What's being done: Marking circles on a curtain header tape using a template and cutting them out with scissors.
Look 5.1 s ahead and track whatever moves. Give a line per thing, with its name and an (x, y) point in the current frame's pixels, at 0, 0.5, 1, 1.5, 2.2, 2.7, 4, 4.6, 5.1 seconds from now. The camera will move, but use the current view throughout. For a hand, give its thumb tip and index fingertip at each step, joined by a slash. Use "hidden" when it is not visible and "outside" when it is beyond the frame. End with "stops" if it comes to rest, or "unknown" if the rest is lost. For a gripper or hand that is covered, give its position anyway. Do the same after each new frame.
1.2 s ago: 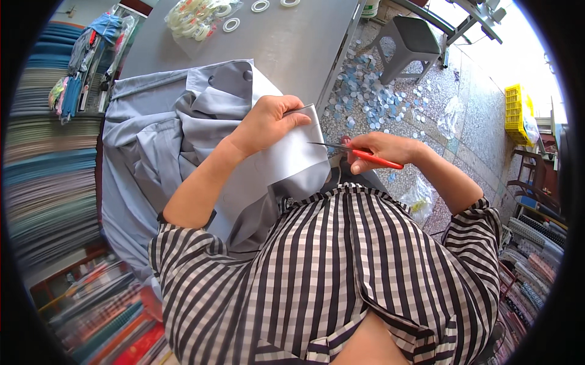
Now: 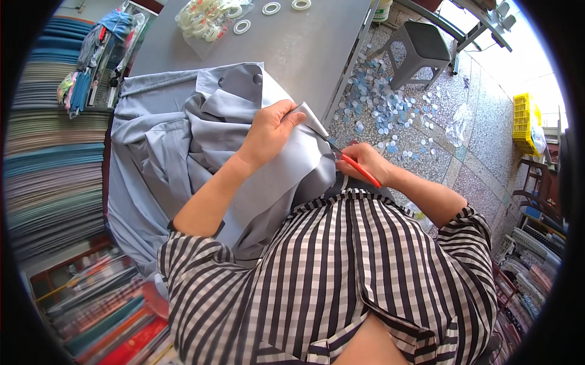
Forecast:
red-handled scissors: (344, 157) (331, 158) (339, 160) (356, 155) (361, 98) hidden (335, 126) (350, 148) (356, 157)
grey curtain with white header tape: (210, 153) (205, 156) (209, 152) (212, 151) (206, 154) (165, 157) (191, 153) (196, 150) (201, 145)
left hand: (303, 119)/(301, 119) (303, 136)/(307, 134) (320, 142)/(329, 140) (332, 135)/(325, 131) (274, 179)/(279, 158) (288, 118)/(273, 91) (272, 113)/(276, 108) (290, 113)/(290, 112) (305, 122)/(296, 121)
right hand: (338, 168)/(346, 173) (331, 164)/(331, 167) (334, 163)/(335, 166) (343, 153)/(337, 164) (336, 104)/(331, 101) (283, 117)/(270, 105) (313, 131)/(321, 128) (341, 159)/(347, 161) (349, 178)/(360, 163)

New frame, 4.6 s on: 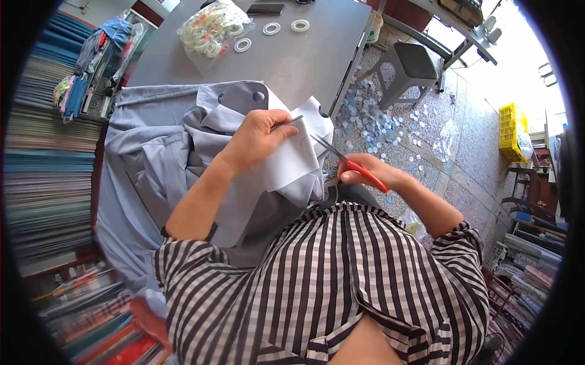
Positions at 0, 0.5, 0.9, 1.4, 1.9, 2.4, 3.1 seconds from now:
red-handled scissors: (348, 163) (353, 172) (348, 173) (339, 169) (339, 175) (345, 183) (350, 138)
left hand: (294, 130)/(294, 129) (308, 139)/(299, 138) (305, 138)/(297, 137) (302, 130)/(300, 131) (307, 142)/(311, 141) (322, 146)/(328, 145) (311, 134)/(297, 105)
right hand: (341, 173)/(344, 176) (348, 191)/(356, 178) (342, 188)/(361, 183) (334, 179)/(341, 186) (328, 171)/(330, 174) (329, 167)/(329, 166) (332, 144)/(326, 142)

